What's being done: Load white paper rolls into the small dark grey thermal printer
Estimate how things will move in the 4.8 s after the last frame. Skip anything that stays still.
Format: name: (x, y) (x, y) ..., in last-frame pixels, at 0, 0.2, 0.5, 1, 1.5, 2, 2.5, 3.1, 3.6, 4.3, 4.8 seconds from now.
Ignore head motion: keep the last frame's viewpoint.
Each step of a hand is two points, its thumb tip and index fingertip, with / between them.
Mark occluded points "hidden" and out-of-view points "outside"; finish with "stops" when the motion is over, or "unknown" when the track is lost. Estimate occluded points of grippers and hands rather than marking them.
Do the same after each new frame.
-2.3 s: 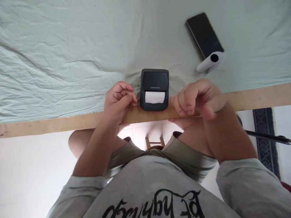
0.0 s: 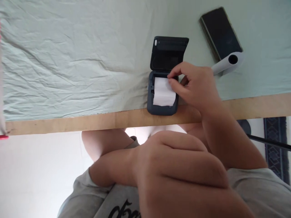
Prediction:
white paper roll with narrow core: (164, 90) (163, 87) (163, 89) (205, 65) (215, 75) (195, 74) stops
thin white paper roll with wide core: (227, 63) (227, 63) (227, 63) (227, 63) (227, 63) (227, 63) (230, 61) (250, 47) (163, 80) (166, 82) (165, 79)
right hand: (170, 81)/(171, 79) (169, 87)/(167, 80) (166, 90)/(162, 83) (201, 74)/(194, 63) (193, 73)/(204, 78) (181, 79)/(189, 69) (223, 66)/(237, 46) (228, 57)/(259, 31) (165, 87)/(154, 74) (166, 88)/(163, 81) (170, 85)/(164, 83)

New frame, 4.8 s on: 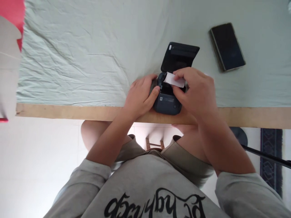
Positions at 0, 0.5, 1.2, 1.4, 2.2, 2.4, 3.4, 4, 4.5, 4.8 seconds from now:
thin white paper roll with wide core: (174, 80) (171, 84) (171, 94) (171, 95) (171, 101) stops
left hand: (158, 87)/(158, 78) (158, 86)/(159, 80) (164, 95)/(162, 78) (165, 98)/(162, 77) (165, 97)/(161, 79) (163, 86)/(162, 79) (155, 82)/(149, 82) (164, 117)/(158, 90) (167, 118)/(158, 83) (166, 118)/(159, 83)
right hand: (177, 86)/(172, 83) (174, 85)/(171, 87) (188, 80)/(186, 79) (191, 74)/(193, 58) (201, 72)/(199, 96) (178, 85)/(186, 108) (177, 88)/(189, 106) (180, 83)/(187, 106) stops

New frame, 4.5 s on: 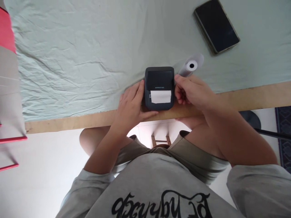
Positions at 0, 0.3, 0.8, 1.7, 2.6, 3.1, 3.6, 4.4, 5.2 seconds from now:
white paper roll with narrow core: (189, 68) (189, 68) (189, 68) (189, 68) (189, 68) (189, 68) (189, 68) (189, 68) (183, 73)
thin white paper roll with wide core: (161, 97) (161, 97) (161, 97) (161, 97) (160, 87) (190, 44) (207, 52) (222, 59) (222, 59)
left hand: (161, 114)/(146, 80) (160, 115)/(148, 80) (158, 112)/(149, 82) (155, 101)/(146, 80) (152, 90)/(150, 74) (139, 92)/(148, 70) (144, 91)/(150, 71) (146, 92)/(149, 70) (147, 92)/(150, 70)
right hand: (169, 74)/(178, 98) (168, 76)/(177, 97) (165, 86)/(175, 103) unknown

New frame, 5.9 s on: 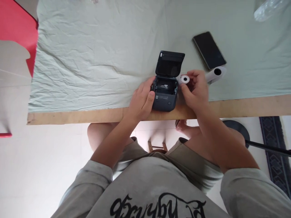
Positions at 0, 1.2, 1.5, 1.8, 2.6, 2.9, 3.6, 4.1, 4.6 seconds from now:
white paper roll with narrow core: (184, 80) (183, 78) (184, 78) (187, 74) (167, 80) (166, 83) (164, 87) (166, 90) (165, 93)
left hand: (154, 93)/(156, 78) (155, 93)/(158, 78) (155, 93)/(157, 78) (156, 93)/(158, 78) (161, 95)/(156, 79) (161, 95)/(156, 79) (157, 91)/(155, 78) (160, 96)/(155, 78) (159, 101)/(155, 78)
right hand: (180, 84)/(184, 74) (177, 86)/(182, 71) (177, 84)/(181, 70) (182, 81)/(183, 68) (167, 86)/(168, 85) (168, 85)/(168, 86) (167, 93)/(166, 96) (172, 87)/(172, 91) (176, 78)/(185, 62)

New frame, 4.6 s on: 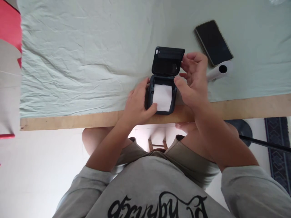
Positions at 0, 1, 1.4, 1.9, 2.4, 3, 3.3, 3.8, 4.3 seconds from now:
white paper roll with narrow core: (162, 96) (162, 102) stops
left hand: (156, 104)/(150, 78) (159, 105)/(160, 85) (160, 104)/(159, 85) (162, 105)/(159, 85) (165, 111)/(151, 82) (162, 119)/(149, 86) (162, 119)/(151, 87) (160, 120)/(151, 88) (160, 118)/(152, 90)
right hand: (174, 79)/(184, 60) (162, 92)/(161, 77) (163, 93)/(159, 77) (163, 92)/(160, 77) (163, 93)/(160, 78) (172, 81)/(169, 76) (172, 84)/(170, 77) (170, 88)/(169, 78) (167, 92)/(171, 74)

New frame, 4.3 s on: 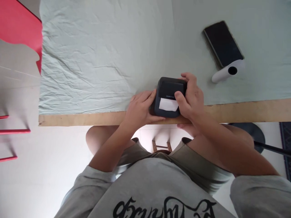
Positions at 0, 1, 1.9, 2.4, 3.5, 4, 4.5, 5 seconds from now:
small dark grey thermal printer: (170, 97) (171, 94) (171, 93) (170, 94) (173, 88) stops
white paper roll with narrow core: (169, 105) (169, 105) (170, 94) (174, 87) (176, 94) (177, 94) (169, 96) (173, 96)
left hand: (167, 118)/(159, 91) (161, 94)/(158, 79) (161, 93)/(163, 80) (157, 94)/(159, 78) (168, 96)/(169, 92) (157, 96)/(165, 96) (164, 96)/(164, 90) (168, 105)/(160, 82)
right hand: (174, 92)/(179, 75) (184, 68)/(182, 70) (167, 94)/(170, 92) (175, 91)/(169, 81) (166, 96)/(161, 87) (167, 103)/(169, 88) (163, 105)/(158, 94) (162, 101)/(157, 92)

